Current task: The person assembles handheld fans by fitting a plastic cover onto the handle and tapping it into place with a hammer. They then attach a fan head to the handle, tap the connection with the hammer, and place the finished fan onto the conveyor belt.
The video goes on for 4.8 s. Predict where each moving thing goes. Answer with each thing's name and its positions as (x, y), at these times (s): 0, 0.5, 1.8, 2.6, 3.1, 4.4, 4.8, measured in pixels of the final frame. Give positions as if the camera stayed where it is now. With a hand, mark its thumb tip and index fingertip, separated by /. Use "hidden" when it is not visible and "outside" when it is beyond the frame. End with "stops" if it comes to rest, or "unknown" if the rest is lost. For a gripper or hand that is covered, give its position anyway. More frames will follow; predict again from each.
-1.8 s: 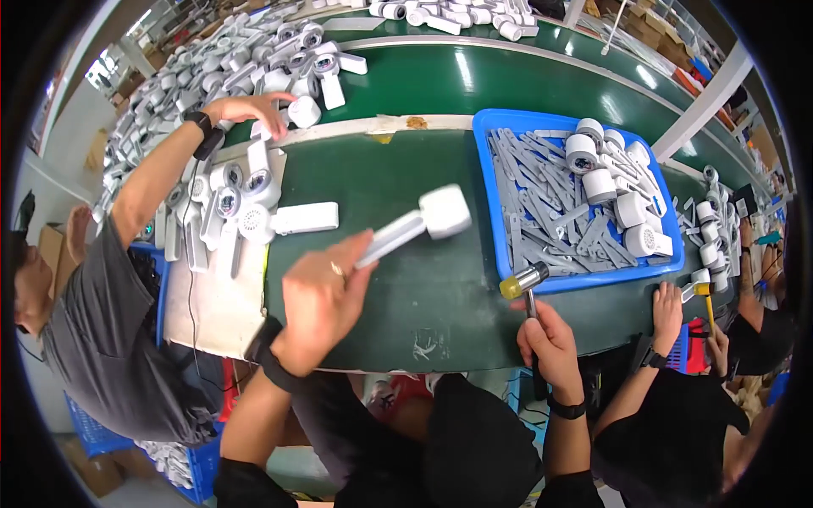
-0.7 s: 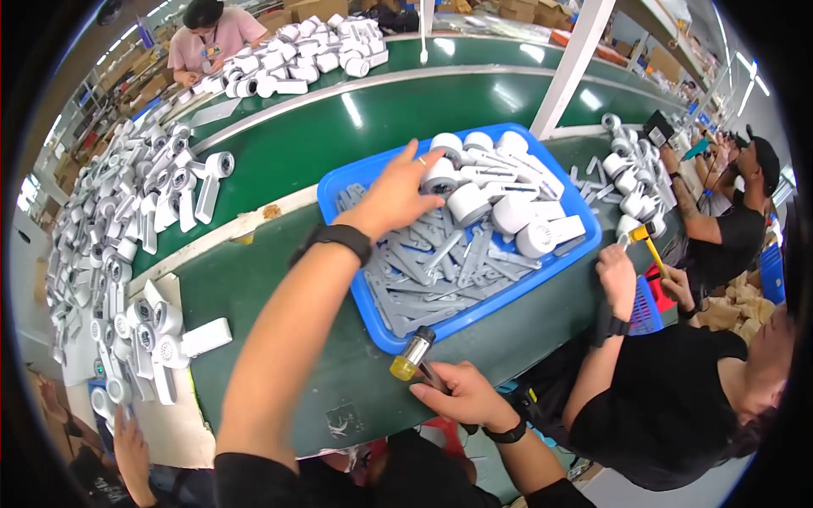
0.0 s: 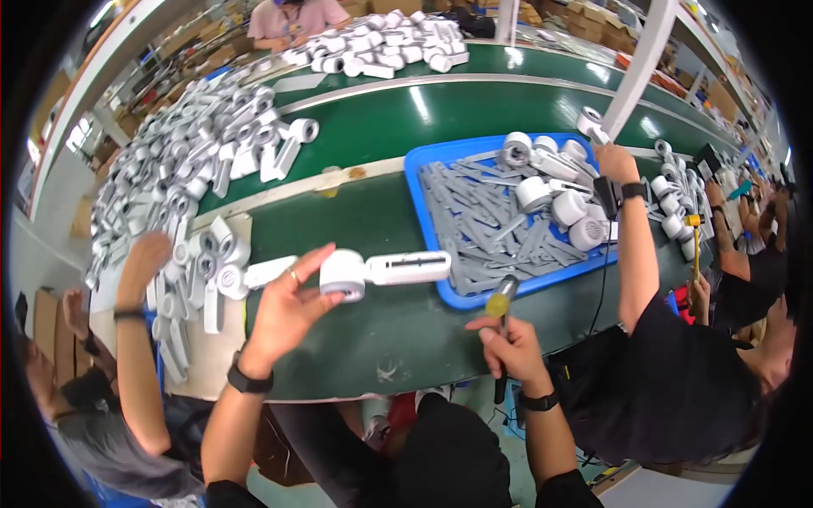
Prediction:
yellow-tipped hammer: (503, 325) (439, 306) (432, 317) (430, 317) (429, 317) (434, 309) (465, 324)
white handheld fan: (379, 271) (364, 323) (361, 325) (361, 324) stops
left hand: (340, 296)/(337, 247) (349, 343)/(346, 298) (388, 337)/(388, 330) (393, 338)/(389, 332) (394, 340)/(390, 333) (402, 338)/(393, 324) (403, 333)/(390, 322)
right hand: (482, 332)/(468, 327) (420, 312)/(420, 309) (415, 321)/(412, 323) (412, 319)/(410, 323) (412, 319)/(409, 322) (420, 323)/(415, 319) (438, 335)/(439, 318)

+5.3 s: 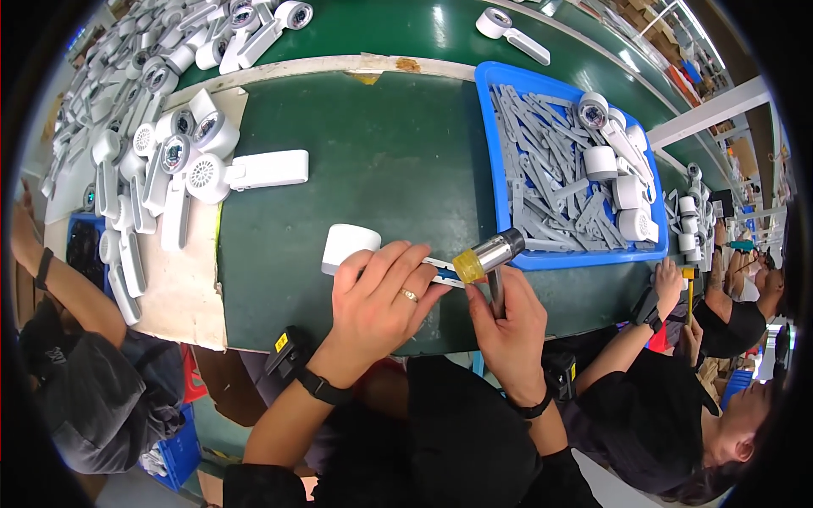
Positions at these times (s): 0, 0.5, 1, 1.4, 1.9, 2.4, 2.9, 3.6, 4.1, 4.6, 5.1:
yellow-tipped hammer: (497, 288) (471, 300) (501, 284) (512, 297) (547, 279) (540, 288) (534, 282) (525, 280) (529, 291) (534, 292) (509, 300)
white handheld fan: (396, 262) (392, 263) (393, 264) (399, 261) (404, 255) (408, 252) (405, 247) (402, 243) (409, 242) (417, 244) (390, 244)
left hand: (438, 283)/(428, 270) (430, 287)/(425, 270) (435, 286)/(421, 274) (432, 283)/(419, 268) (446, 283)/(426, 265) (450, 282)/(433, 259) (439, 269)/(429, 249) (432, 263)/(427, 244) (438, 265)/(433, 242) (440, 271)/(442, 244) (408, 268)/(410, 248)
right hand: (472, 289)/(480, 273) (466, 303)/(470, 283) (483, 289)/(481, 281) (488, 304)/(486, 291) (531, 280)/(521, 274) (515, 292)/(508, 290) (517, 283)/(509, 274) (509, 283)/(503, 273) (507, 295)/(501, 296) (513, 299)/(508, 306) (488, 302)/(481, 292)

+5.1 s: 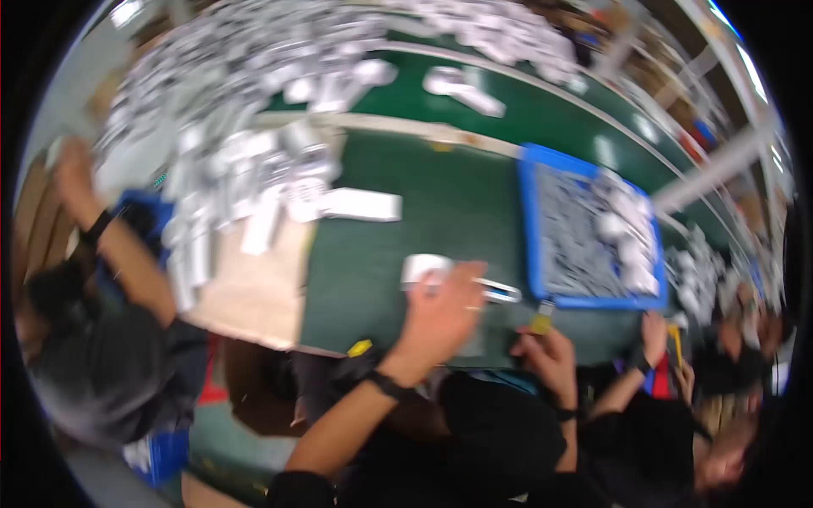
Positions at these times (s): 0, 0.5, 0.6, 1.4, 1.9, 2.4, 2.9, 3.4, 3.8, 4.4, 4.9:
yellow-tipped hammer: (542, 338) (538, 346) (525, 348) (535, 353) (567, 347) (567, 340) (575, 317) (550, 295) (563, 305) (562, 328) (563, 326)
white handheld fan: (462, 282) (470, 287) (470, 287) (470, 287) (470, 287) (470, 287) (470, 287) (474, 290) (473, 289) (457, 283) (464, 264)
gray plastic handle cover: hidden hidden hidden hidden (548, 255) (514, 328) (528, 304) (500, 290) (517, 299) (519, 324) (519, 324)
left hand: (471, 303)/(477, 287) (508, 267)/(524, 250) (542, 243)/(554, 230) (576, 253)/(572, 243) (548, 253)/(551, 248) (505, 327)/(509, 307) (475, 306)/(471, 268) (468, 298)/(468, 276) (458, 298)/(467, 272) (440, 272)/(414, 225) (458, 282)/(462, 242)
right hand: (526, 338)/(520, 331) (526, 350)/(521, 345) (520, 354)/(517, 346) (525, 359)/(518, 348) (546, 345)/(535, 339) (546, 336)/(539, 326) (552, 310)/(542, 312) (530, 292)/(521, 295) (543, 304)/(531, 304) (543, 326)/(531, 322) (543, 326)/(530, 323)

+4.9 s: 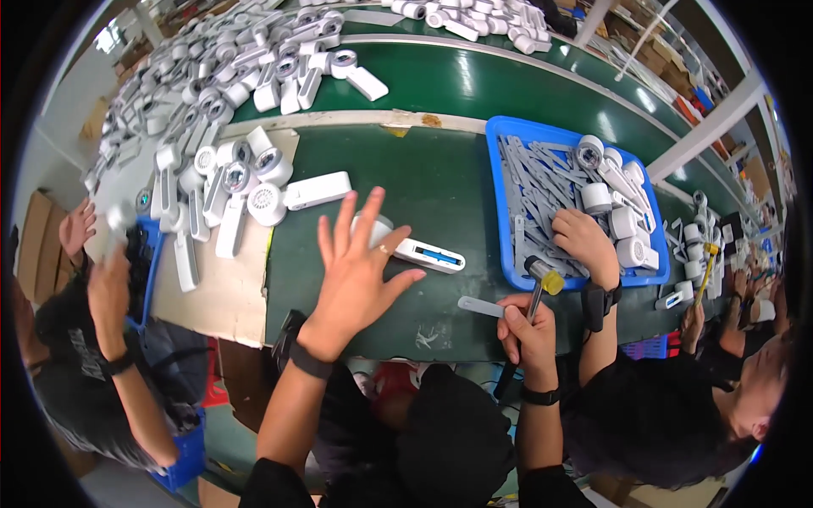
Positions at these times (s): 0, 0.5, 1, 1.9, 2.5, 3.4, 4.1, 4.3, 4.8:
yellow-tipped hammer: (533, 306) (496, 280) (486, 277) (482, 283) (472, 278) (480, 275) (500, 298) (498, 306) (512, 304)
white handheld fan: (409, 248) (411, 273) (407, 272) (409, 277) (398, 289) (397, 283) (391, 283) (393, 281) (397, 268)
gray plastic handle cover: (483, 307) (436, 277) (430, 281) (431, 287) (422, 292) (432, 289) (428, 286) (430, 286) (435, 272)
left hand: (406, 267)/(402, 225) (406, 288)/(402, 264) (409, 288)/(401, 267) (406, 292)/(404, 272) (395, 298)/(392, 280) (411, 304)/(427, 284) (405, 301)/(421, 283) (396, 303)/(422, 281) (416, 283)/(424, 271)
right hand: (509, 307)/(497, 305) (468, 283)/(460, 279) (459, 286)/(452, 280) (457, 291)/(452, 282) (450, 279)/(448, 288) (457, 280)/(455, 288) (501, 295)/(481, 306) (506, 299)/(480, 313) (513, 313)/(491, 296)

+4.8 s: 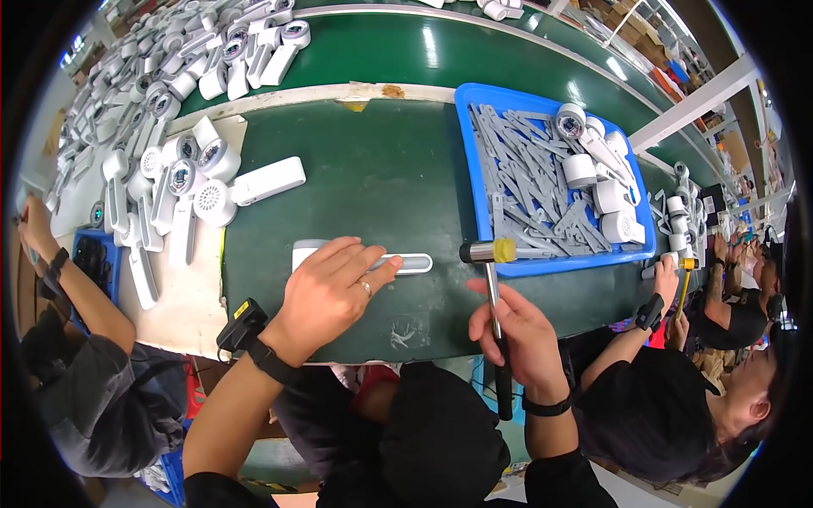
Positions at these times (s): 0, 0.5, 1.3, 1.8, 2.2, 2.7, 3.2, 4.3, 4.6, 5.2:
yellow-tipped hammer: (494, 292) (479, 286) (489, 278) (479, 287) (487, 288) (472, 270) (454, 278) (497, 278) (456, 273) (409, 271)
white handheld fan: (362, 262) (359, 261) (361, 261) (361, 260) (362, 260) (360, 261) (362, 261) (388, 235) (391, 235) (395, 241)
gray plastic handle cover: (405, 263) (402, 262) (406, 262) (406, 262) (406, 262) (404, 262) (404, 263) (364, 254) (371, 252) (369, 266)
right hand: (496, 303)/(470, 284) (470, 321)/(473, 272) (488, 305)/(475, 264) (488, 300)/(473, 268) (478, 315)/(459, 290) (492, 311)/(476, 264) (481, 320)/(462, 267) (499, 293)/(482, 270) (469, 295)/(463, 256) (444, 296)/(415, 257)

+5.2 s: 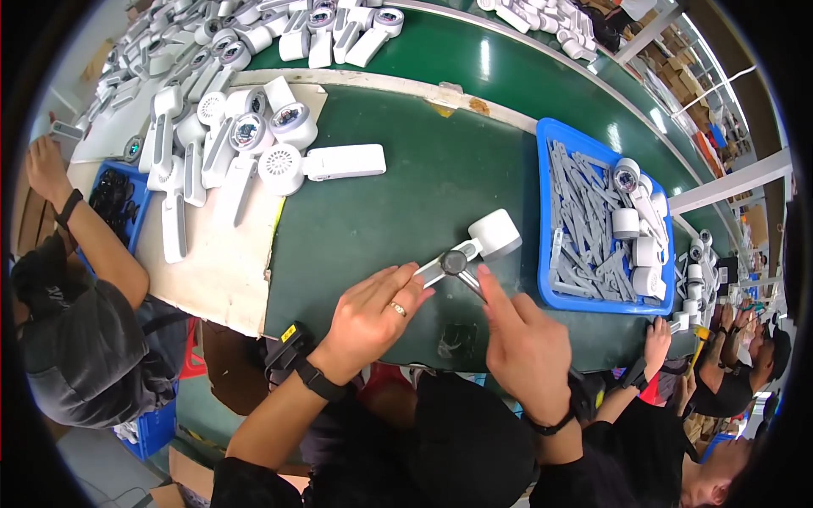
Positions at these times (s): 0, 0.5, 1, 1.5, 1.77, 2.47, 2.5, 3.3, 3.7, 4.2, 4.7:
yellow-tipped hammer: (473, 284) (473, 277) (523, 266) (526, 287) (529, 307) (534, 311) (534, 312) (571, 333) (550, 340) (552, 344) (558, 341)
white handheld fan: (462, 253) (458, 254) (463, 253) (465, 250) (466, 253) (466, 248) (466, 248) (513, 283) stops
gray plastic handle cover: (432, 272) (434, 270) (446, 263) (444, 259) (442, 264) hidden hidden hidden hidden hidden hidden
left hand: (423, 291)/(417, 279) (424, 292)/(417, 281) (423, 289)/(428, 268) (418, 290)/(435, 267) (414, 290)/(431, 261) (418, 273)/(432, 272) (417, 274)/(435, 274) (547, 196)/(556, 184) (563, 230)/(567, 194) (566, 151)/(573, 151) (569, 159)/(567, 159)
right hand: (498, 314)/(484, 273) (496, 311)/(487, 269) (528, 297)/(533, 254) (517, 310)/(523, 272) (514, 320)/(503, 303) (519, 323)/(508, 310) (518, 323)/(506, 309) (552, 334)/(541, 324) (538, 339)/(528, 335) (543, 341)/(531, 343) (540, 338)/(530, 335)

